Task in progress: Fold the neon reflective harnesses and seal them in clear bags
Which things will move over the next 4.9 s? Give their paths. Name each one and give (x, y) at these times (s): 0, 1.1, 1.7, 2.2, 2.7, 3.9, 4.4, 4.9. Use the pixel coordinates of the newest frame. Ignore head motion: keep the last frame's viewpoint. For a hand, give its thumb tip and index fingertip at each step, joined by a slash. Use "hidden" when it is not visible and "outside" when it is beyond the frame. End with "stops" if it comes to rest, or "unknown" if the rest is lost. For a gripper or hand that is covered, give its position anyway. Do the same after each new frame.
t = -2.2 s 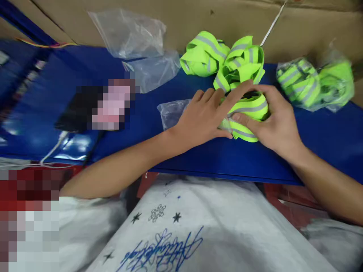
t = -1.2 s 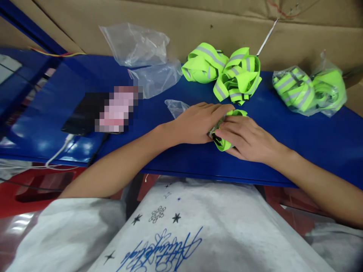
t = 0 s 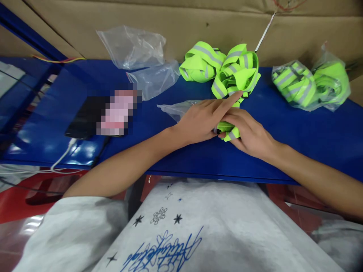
folded neon reflective harness: (227, 128) (227, 120) (209, 114) (204, 109) (222, 123) (220, 130) (219, 137) (218, 134)
clear zip bag: (181, 110) (189, 104) (204, 113) (200, 110) (232, 126) (223, 124) (219, 131) (218, 131)
left hand: (224, 126)/(239, 94) (229, 122)/(251, 107) (239, 137)/(258, 140) (244, 172)/(272, 128) (242, 145)/(253, 104) (226, 118)/(237, 110) (215, 84)/(227, 111) (212, 92)/(218, 100)
right hand: (223, 136)/(215, 121) (219, 128)/(226, 99) (228, 125)/(221, 119) (232, 126)/(234, 123) (249, 163)/(238, 98) (248, 145)/(276, 106) (243, 113)/(247, 115) (243, 110)/(246, 110)

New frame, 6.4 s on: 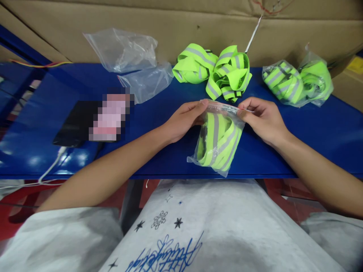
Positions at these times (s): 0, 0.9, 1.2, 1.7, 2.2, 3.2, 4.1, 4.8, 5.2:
folded neon reflective harness: (219, 141) (218, 143) (219, 145) (221, 149) (220, 147) (218, 150) (219, 153) (212, 160) (210, 165)
clear zip bag: (219, 137) (219, 139) (219, 141) (221, 145) (220, 144) (218, 149) (219, 150) (217, 156) (215, 161)
left hand: (213, 100)/(222, 108) (218, 106)/(225, 108) (221, 108)/(228, 110) (225, 111)/(230, 113) (222, 108)/(225, 111) (225, 116)/(221, 116) (228, 122)/(221, 124) (233, 129)/(228, 130) (234, 135)/(229, 136)
right hand: (232, 112)/(237, 114) (231, 114)/(235, 116) (230, 116)/(236, 117) (227, 119)/(236, 121) (226, 120)/(230, 120) (225, 121)/(227, 122) (225, 123)/(229, 125) (230, 125)/(229, 129) (229, 136)/(227, 132)

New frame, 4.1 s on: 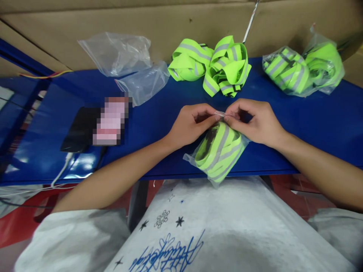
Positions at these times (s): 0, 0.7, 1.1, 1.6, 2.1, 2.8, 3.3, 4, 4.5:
folded neon reflective harness: (219, 151) (212, 159) (210, 164) (209, 167) (207, 169) (206, 170) (206, 170) (205, 171) (209, 164)
clear zip bag: (218, 148) (217, 155) (215, 159) (213, 163) (212, 164) (211, 166) (211, 166) (210, 167) (212, 160)
left hand: (226, 119)/(220, 121) (231, 126)/(228, 127) (233, 132)/(229, 133) (233, 135)/(226, 136) (232, 136)/(226, 140) (230, 137)/(227, 141) (231, 137)/(228, 141) (227, 137)/(228, 141) (227, 128)/(221, 131)
right hand: (224, 119)/(228, 121) (228, 122)/(228, 125) (229, 133)/(227, 129) (228, 136)/(226, 132) (229, 134)/(231, 134) (232, 125)/(236, 130) (227, 131)/(229, 133) (232, 145)/(231, 142) (225, 136)/(223, 130)

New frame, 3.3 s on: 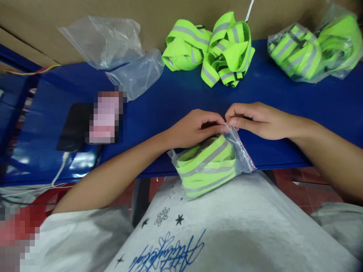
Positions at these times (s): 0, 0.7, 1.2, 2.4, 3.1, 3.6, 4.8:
folded neon reflective harness: (206, 166) (206, 167) (210, 160) stops
left hand: (232, 130)/(230, 134) (228, 131)/(229, 135) (228, 121)/(221, 124) (229, 120)/(220, 125) (228, 121)/(227, 126) (229, 122)/(228, 128) (231, 124)/(227, 129)
right hand: (228, 124)/(230, 126) (234, 139)/(232, 136) (226, 129)/(224, 123) (220, 127)/(227, 124) (229, 125)/(220, 122) (231, 124)/(221, 120) (231, 126)/(222, 125)

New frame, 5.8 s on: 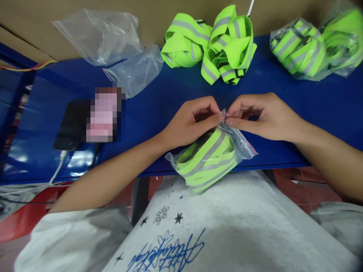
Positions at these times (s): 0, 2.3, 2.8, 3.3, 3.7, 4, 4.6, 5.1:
folded neon reflective harness: (206, 159) outside stops
clear zip bag: (210, 154) outside stops
neon reflective harness with black buckle: (229, 46) (239, 34) hidden hidden outside (188, 59) (244, 60) (238, 63)
right hand: (226, 126)/(229, 123) (239, 9)/outside unknown

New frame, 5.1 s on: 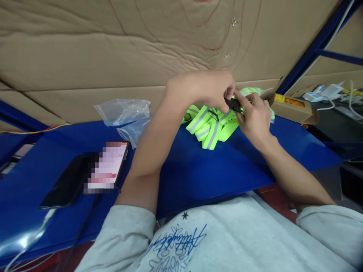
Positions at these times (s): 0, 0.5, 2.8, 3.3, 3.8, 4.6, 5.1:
neon reflective harness with black buckle: (213, 125) (213, 123) hidden hidden (201, 127) (204, 121) (203, 110)

